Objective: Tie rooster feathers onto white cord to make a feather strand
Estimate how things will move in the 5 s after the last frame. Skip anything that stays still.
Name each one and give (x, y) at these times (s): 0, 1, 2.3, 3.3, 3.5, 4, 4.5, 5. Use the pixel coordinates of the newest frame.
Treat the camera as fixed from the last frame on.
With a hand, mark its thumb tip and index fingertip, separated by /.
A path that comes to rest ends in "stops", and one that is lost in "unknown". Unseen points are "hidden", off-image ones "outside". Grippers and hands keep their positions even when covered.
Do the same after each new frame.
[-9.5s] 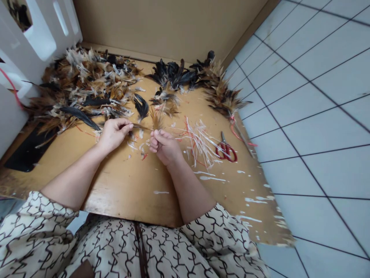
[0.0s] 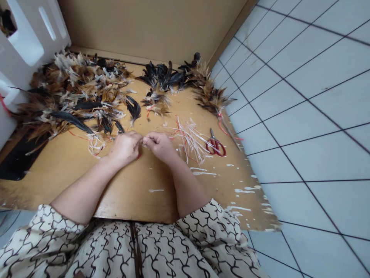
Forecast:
small bunch of brown and black rooster feathers: (142, 142) (139, 138) (140, 138) (141, 138) (140, 137) (138, 135) (134, 146) (135, 144)
short piece of white cord: hidden hidden (174, 131) (160, 134) (159, 133) (156, 133) (142, 139) (143, 138)
left hand: (137, 140)/(140, 145) (144, 135)/(141, 142) (143, 135)/(141, 142) (142, 135)/(141, 141) (142, 135)/(141, 141) (140, 131)/(139, 138) (144, 131)/(140, 140) (143, 133)/(139, 142)
right hand: (144, 139)/(147, 146) (180, 131)/(177, 132) (174, 128)/(173, 130) (162, 130)/(162, 130) (160, 130)/(160, 130) (157, 130)/(158, 132) (141, 142)/(143, 143) (145, 139)/(147, 142)

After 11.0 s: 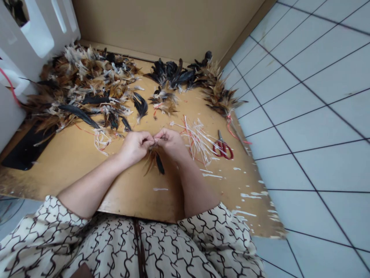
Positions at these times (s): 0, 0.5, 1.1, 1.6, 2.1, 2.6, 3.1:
small bunch of brown and black rooster feathers: (155, 158) (155, 160) (150, 154) (148, 155) (150, 156) (150, 153) (156, 153)
left hand: (151, 142)/(152, 146) (151, 145)/(155, 150) (152, 139)/(150, 133) (149, 139)/(149, 134) (150, 140)/(149, 133) (154, 138)/(151, 137) (158, 137)/(150, 139)
right hand: (152, 140)/(156, 140) (153, 141)/(157, 140) (152, 136)/(156, 134) (152, 138)/(152, 137) (152, 136)/(150, 139) (154, 135)/(153, 140) (153, 133)/(154, 137)

